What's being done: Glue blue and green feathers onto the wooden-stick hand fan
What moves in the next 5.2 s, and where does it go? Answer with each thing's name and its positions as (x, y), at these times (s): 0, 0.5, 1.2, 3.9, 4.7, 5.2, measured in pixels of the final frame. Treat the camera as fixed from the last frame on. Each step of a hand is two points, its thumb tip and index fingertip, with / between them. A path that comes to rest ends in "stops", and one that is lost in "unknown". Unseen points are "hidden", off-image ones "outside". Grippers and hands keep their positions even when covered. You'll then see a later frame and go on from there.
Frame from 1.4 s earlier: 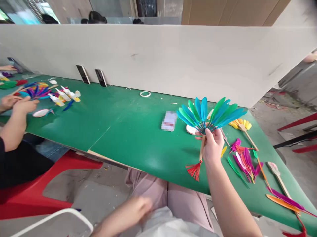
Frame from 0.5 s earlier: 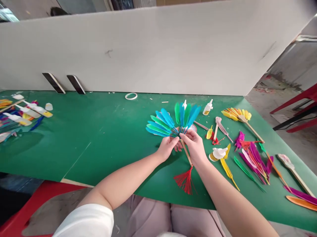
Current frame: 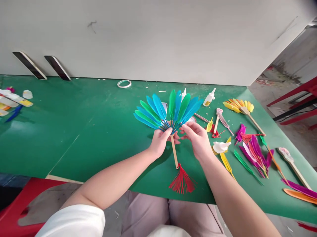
blue and green feather fan: (171, 126) (172, 126) (175, 124) (199, 118) stops
left hand: (173, 127)/(177, 131) (171, 127)/(179, 137) (177, 131)/(179, 135) unknown
right hand: (185, 125)/(183, 126) (182, 127)/(182, 130) (183, 127)/(183, 129) (198, 121)/(193, 117) stops

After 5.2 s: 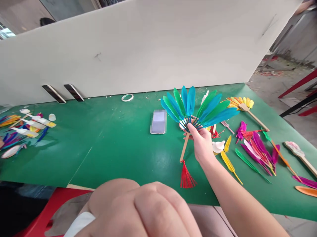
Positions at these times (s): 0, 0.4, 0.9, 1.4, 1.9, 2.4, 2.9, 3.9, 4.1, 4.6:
blue and green feather fan: (190, 120) (191, 120) (190, 120) (191, 120) (191, 120) (192, 120) (180, 127) (172, 130) (174, 131) (175, 132)
right hand: (189, 124)/(188, 121) (189, 124)/(188, 122) (190, 123)/(188, 122) (190, 123)/(188, 122) (191, 123)/(188, 121) (190, 123)/(188, 121) (179, 129)/(177, 130) stops

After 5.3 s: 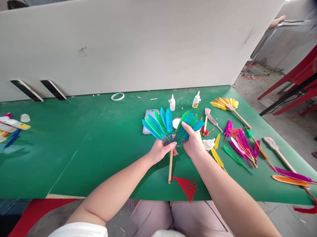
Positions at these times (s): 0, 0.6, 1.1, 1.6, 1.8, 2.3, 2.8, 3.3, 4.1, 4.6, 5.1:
blue and green feather fan: (172, 136) (172, 136) (168, 132) (167, 129) (172, 129) (171, 127) (167, 129) (168, 130) (169, 130) (170, 130) (169, 142)
left hand: (177, 143)/(178, 143) (177, 143)/(177, 145) (172, 136)/(176, 138) (171, 133)/(171, 142) (174, 136)/(174, 142) (170, 133)/(174, 139) (165, 129)/(166, 130) (164, 128)/(164, 127) (166, 130)/(165, 127) (166, 130)/(166, 128) (163, 141)/(166, 142)
right hand: (183, 123)/(183, 120) (184, 121)/(183, 118) (178, 124)/(173, 125) (170, 130)/(167, 131) (175, 127)/(173, 128) (173, 128)/(174, 129) (169, 131)/(168, 129) (169, 132)/(169, 131) (168, 131)/(167, 130) (168, 131)/(168, 130) (172, 143)/(177, 153)

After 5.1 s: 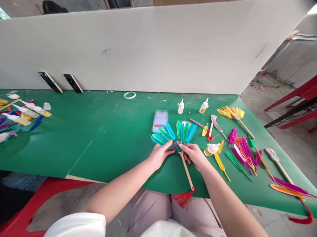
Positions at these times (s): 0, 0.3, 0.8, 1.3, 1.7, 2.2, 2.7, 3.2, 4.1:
blue and green feather fan: (176, 142) (177, 150) stops
left hand: (172, 140)/(174, 142) (156, 142)/(152, 133) (170, 134)/(171, 128) (171, 134)/(174, 126) (171, 134)/(174, 127) (170, 132)/(172, 125) (180, 135)/(183, 123) (180, 135)/(183, 125) (171, 128)/(173, 122)
right hand: (179, 143)/(183, 153) (179, 152)/(184, 161) (179, 161)/(176, 154) stops

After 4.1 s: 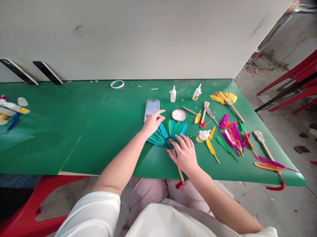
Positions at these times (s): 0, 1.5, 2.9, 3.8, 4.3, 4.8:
short green feather: (242, 126) (242, 126) (242, 126) (241, 125) (242, 119) (240, 124)
left hand: (163, 117)/(165, 111) (160, 119)/(161, 112) (166, 128)/(167, 119) (165, 121)/(167, 118) stops
right hand: (169, 150)/(171, 142) (169, 150)/(169, 142) (169, 151)/(169, 143) (237, 127)/(241, 123) (244, 123)/(246, 119) unknown

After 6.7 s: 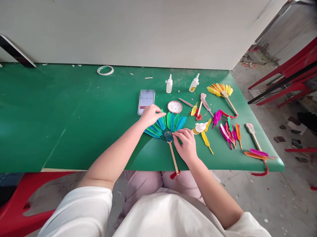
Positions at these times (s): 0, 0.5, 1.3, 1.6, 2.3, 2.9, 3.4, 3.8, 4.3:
left hand: (166, 114)/(160, 117) (166, 114)/(164, 115) (166, 117)/(168, 107) (167, 118)/(169, 108) (163, 111)/(166, 104) (168, 118)/(171, 105) stops
right hand: (175, 136)/(172, 134) (169, 140)/(168, 135) stops

